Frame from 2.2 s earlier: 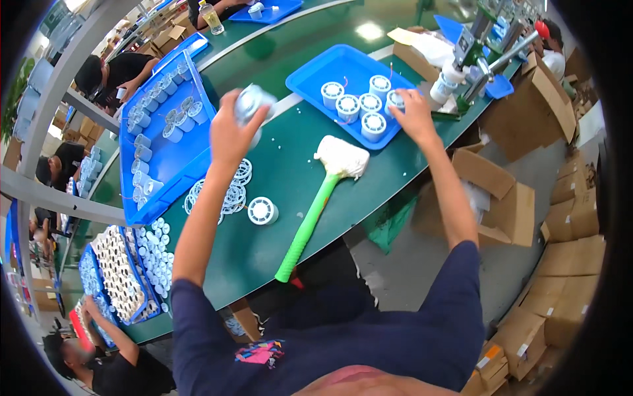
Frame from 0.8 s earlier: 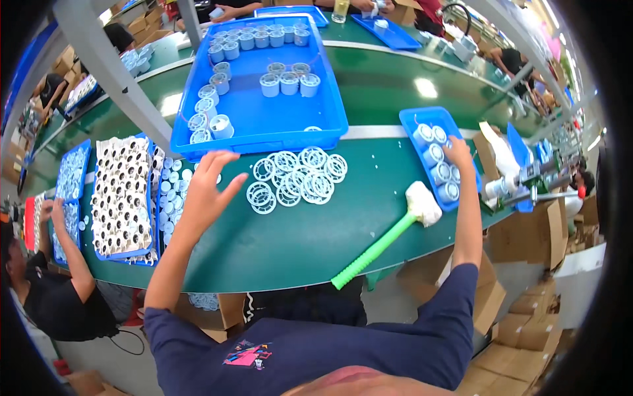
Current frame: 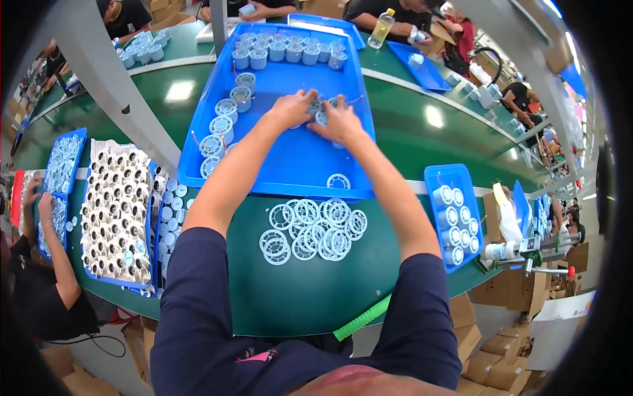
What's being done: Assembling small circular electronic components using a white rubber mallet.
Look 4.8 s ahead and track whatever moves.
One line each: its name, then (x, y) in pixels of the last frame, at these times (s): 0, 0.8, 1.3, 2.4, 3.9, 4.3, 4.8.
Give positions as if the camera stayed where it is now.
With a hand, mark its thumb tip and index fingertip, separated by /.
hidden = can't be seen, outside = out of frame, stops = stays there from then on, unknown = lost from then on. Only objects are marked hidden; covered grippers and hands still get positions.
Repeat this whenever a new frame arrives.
pale blue round housing with wire: hidden (314, 270) (303, 307) (281, 315) (269, 323) stops
pale blue round housing with wire: hidden (323, 260) hidden (337, 299) stops
pale blue round housing with wire: hidden (319, 235) (314, 287) stops
pale blue round housing with wire: hidden (227, 260) (227, 287) stops
handful of small white discs: hidden hidden hidden (218, 205) (308, 265) (306, 293) (291, 320)
left hand: (309, 119)/(313, 94) (241, 268)/(227, 246) (243, 297)/(213, 288) (296, 313)/(274, 295) (261, 291)/(262, 287) (244, 291)/(238, 286) (213, 269)/(212, 267)
right hand: (308, 131)/(322, 101) (303, 277)/(305, 238) (293, 304)/(293, 269) (214, 214)/(215, 194) (322, 256)/(310, 245) (307, 289)/(298, 275) (288, 319)/(277, 308)

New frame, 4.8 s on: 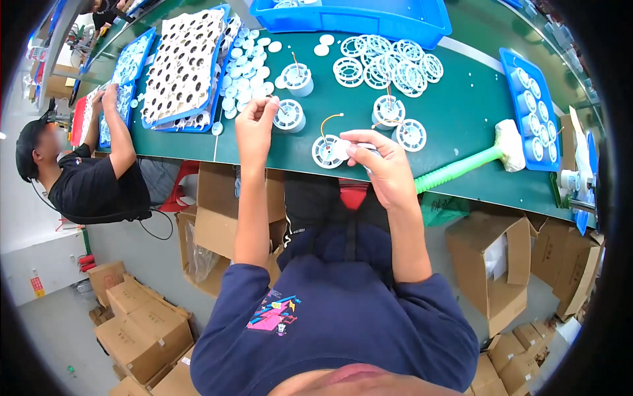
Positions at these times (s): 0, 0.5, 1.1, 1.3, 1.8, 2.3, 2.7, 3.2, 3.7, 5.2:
pale blue round housing with wire: (409, 135) (409, 135) (409, 135) (409, 135) (409, 135) (409, 135) (414, 139) (416, 138) (419, 144) (411, 144)
pale blue round housing with wire: (297, 80) (297, 80) (299, 80) (295, 81) (283, 82) (293, 82) stops
handful of small white discs: (354, 151) (355, 154) (358, 166) (360, 166) (413, 164) (423, 137) (428, 141) (443, 137) (415, 85) (456, 127)
left hand: (278, 99)/(277, 102) (267, 101)/(265, 111) (301, 66)/(305, 64) (302, 67)/(303, 67) (293, 59)/(282, 59) (394, 138)/(391, 139) (401, 124)/(401, 138) (400, 120)/(405, 134) (404, 129)/(402, 143) (407, 189)/(380, 139)
right hand: (351, 147)/(341, 135) (352, 152)/(343, 145) (355, 161)/(346, 153) (356, 164)/(349, 156) (411, 160)/(407, 151) (419, 130)/(416, 123) (421, 137)/(417, 129) (429, 127)/(426, 121) (393, 86)/(396, 82) (449, 106)/(433, 99)

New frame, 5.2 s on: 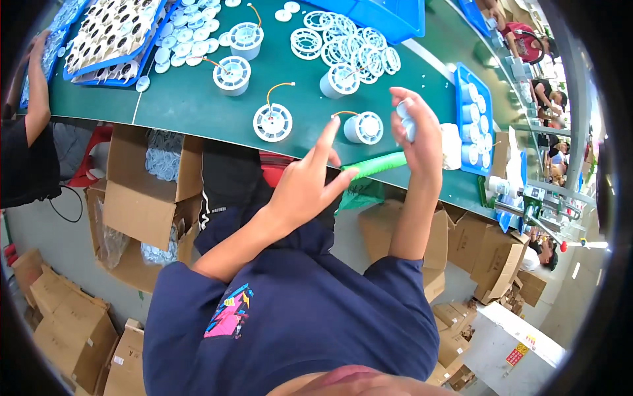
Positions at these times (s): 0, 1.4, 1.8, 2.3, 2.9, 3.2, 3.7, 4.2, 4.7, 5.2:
handful of small white discs: (407, 120) (315, 176) (300, 150) (292, 158) hidden hidden hidden hidden hidden hidden
small white disc: (142, 83) (142, 83) (142, 83) (142, 83) (142, 83) (142, 83) (149, 86) (267, 129) (261, 39) (245, 34)
left hand: (349, 172)/(328, 118) (297, 181)/(308, 141) (298, 165)/(307, 137) (290, 169)/(296, 138) (240, 87)/(229, 65) (197, 87)/(181, 70) (149, 86)/(143, 88) (249, 126)/(244, 111) (229, 120)/(222, 113) (287, 141)/(265, 103)
right hand: (404, 99)/(388, 90) (342, 126)/(298, 125) (336, 143)/(302, 122) (306, 164)/(289, 141) (340, 84)/(352, 69) (343, 86)/(354, 68) (368, 101)/(374, 88) (274, 141)/(282, 105) (251, 56)/(265, 34) (364, 44)/(373, 22)

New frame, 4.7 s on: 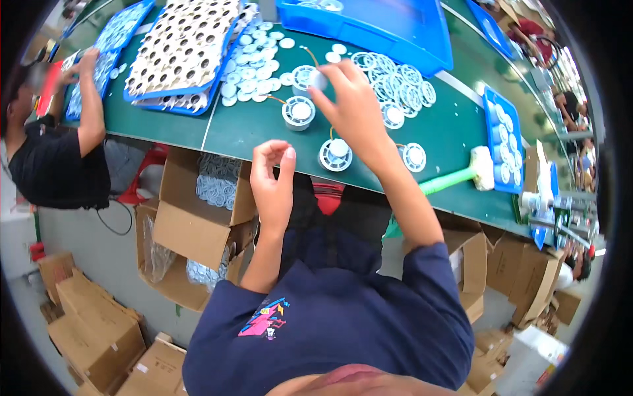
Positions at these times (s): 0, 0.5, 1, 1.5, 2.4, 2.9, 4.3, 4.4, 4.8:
pale blue round housing with wire: (335, 154) (334, 154) (376, 186) (359, 170) (447, 196) (434, 163) (411, 166) stops
small white disc: (318, 81) (302, 75) stops
white slotted plastic ring: hidden hidden (417, 100) (401, 94) (446, 116) (457, 109) (433, 156) (431, 156) (442, 157)
left hand: (292, 151)/(285, 145) (341, 171)/(322, 137) (371, 204)/(363, 166) (355, 187)/(346, 153) (438, 214)/(447, 177) (428, 179)/(433, 148) (409, 183)/(410, 147) (415, 185)/(416, 146) (411, 188)/(415, 152)
right hand: (309, 95)/(319, 76) (400, 80)/(405, 58) (405, 104)/(412, 85) (389, 107)/(396, 87) (458, 110)/(453, 107) (447, 106)/(451, 107) (429, 168)/(439, 144) (430, 166)/(439, 143) (434, 166)/(449, 146)

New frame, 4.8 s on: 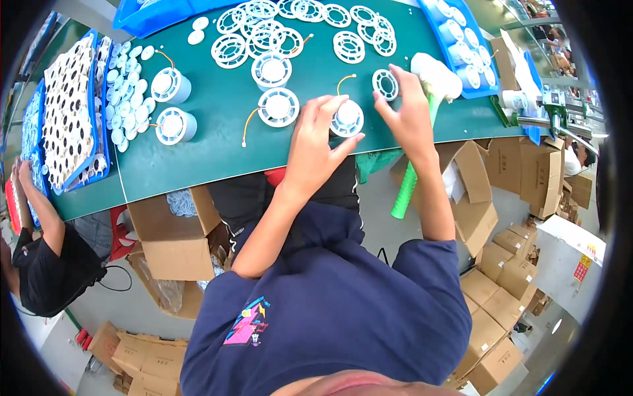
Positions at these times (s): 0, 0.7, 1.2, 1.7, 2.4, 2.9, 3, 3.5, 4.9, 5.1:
white mallet with green handle: (433, 105) (433, 105) (433, 105) (433, 105) (431, 110) (432, 121) (431, 119) (377, 135) (454, 140) (469, 150)
pale blue round housing with wire: (346, 118) (347, 116) (346, 117) (346, 117) (347, 118) (344, 117) (345, 119) hidden (389, 100) (407, 92)
white slotted plastic ring: (385, 85) (347, 115) (347, 114) (347, 115) (350, 117) (346, 116) (348, 117) hidden (390, 99) (410, 90)
left hand: (356, 137)/(342, 94) (349, 138)/(330, 88) (346, 135)/(331, 90) (349, 134)/(333, 91) (363, 138)/(340, 99) (361, 137)/(338, 98) (361, 137)/(338, 97) (353, 135)/(319, 84) (390, 117)/(376, 86) (404, 122)/(394, 88)
right hand: (377, 98)/(389, 68) (354, 139)/(344, 94) (343, 134)/(350, 94) (338, 132)/(354, 97) (422, 120)/(444, 109) (421, 142)/(430, 132) (422, 141)/(429, 124) (415, 138)/(400, 100) (434, 145)/(440, 135) (441, 147)/(448, 136)

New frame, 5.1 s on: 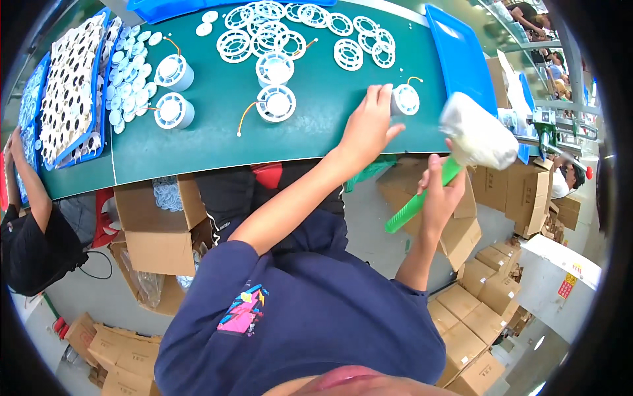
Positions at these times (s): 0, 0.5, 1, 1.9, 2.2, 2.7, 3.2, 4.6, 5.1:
white mallet with green handle: (459, 158) (355, 126) (351, 125) (351, 125) (351, 125) (351, 125) (351, 125) (363, 116) (392, 136)
pale blue round housing with wire: (276, 103) (276, 103) (258, 115) (264, 125) (259, 122) (256, 124) (257, 124) (276, 122) (280, 122)
white slotted plastic ring: (348, 54) (348, 54) (354, 50) (267, 122) (270, 118) (266, 119) (267, 121) (287, 119) (290, 118)
left hand: (397, 131)/(391, 97) (314, 140)/(267, 105) (281, 127)/(245, 97) (282, 139)/(247, 103) (278, 136)/(246, 103) (283, 136)/(246, 103) (283, 136)/(249, 103) (308, 136)/(276, 103) (305, 139)/(277, 101)
right hand: (432, 156)/(439, 146) (360, 138)/(369, 119) (346, 53)/(359, 37) (276, 145)/(276, 98) (268, 139)/(271, 97) (265, 140)/(268, 100) (270, 138)/(268, 102) (373, 129)/(384, 111) (401, 137)/(384, 149)

